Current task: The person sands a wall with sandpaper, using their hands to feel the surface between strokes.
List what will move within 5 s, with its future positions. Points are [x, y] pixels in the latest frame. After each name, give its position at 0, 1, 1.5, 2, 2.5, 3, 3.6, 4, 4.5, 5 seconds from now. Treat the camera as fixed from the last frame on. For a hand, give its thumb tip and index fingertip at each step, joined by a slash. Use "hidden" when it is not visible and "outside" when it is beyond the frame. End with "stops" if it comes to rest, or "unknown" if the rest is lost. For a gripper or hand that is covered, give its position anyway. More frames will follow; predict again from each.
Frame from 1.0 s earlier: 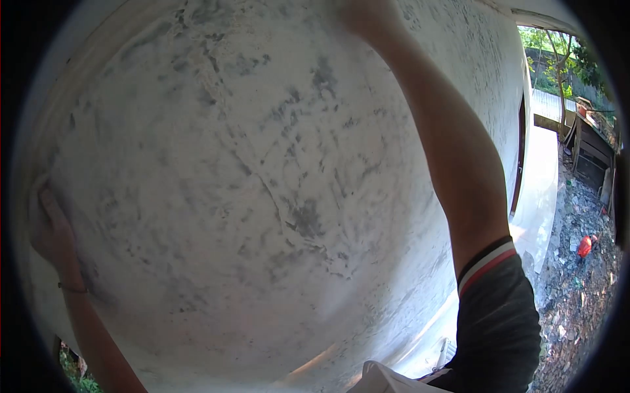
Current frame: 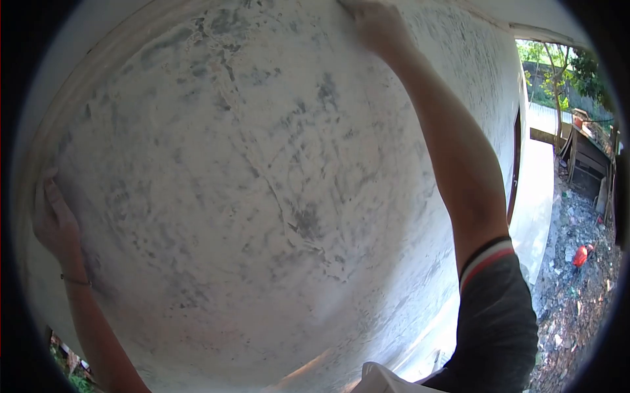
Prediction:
small folded piece of sandpaper: [345, 6] [341, 12] [331, 25] [298, 102] [184, 145] [147, 200] [159, 207] [127, 182] [177, 253] [199, 280]
left hand: [48, 181]/[47, 167] [137, 160]/[140, 124] [312, 163]/[330, 127] [267, 161]/[268, 137] [89, 185]/[86, 148] [145, 287]/[133, 254] [159, 305]/[146, 275] [159, 305]/[147, 274] [161, 307]/[151, 278] [160, 309]/[150, 278]
right hand: [355, 10]/[343, 5] [347, 8]/outside [346, 39]/[321, 27] [319, 120]/[293, 91] [200, 180]/[181, 148] [165, 223]/[144, 195] [179, 239]/[162, 211] [144, 214]/[131, 186] [193, 282]/[178, 254] [212, 297]/[196, 273]

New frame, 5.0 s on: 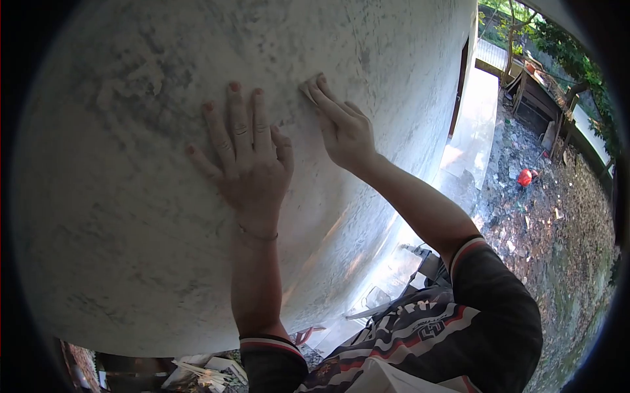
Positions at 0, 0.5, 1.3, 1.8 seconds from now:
small folded piece of sandpaper: [309, 88] [305, 134] [300, 209] [261, 185]
left hand: [269, 125]/[255, 93] [264, 131]/[248, 94] [305, 273]/[309, 264] [271, 244]/[263, 226]
right hand: [319, 104]/[312, 79] [316, 155]/[307, 136] [313, 220]/[300, 210] [279, 204]/[262, 188]

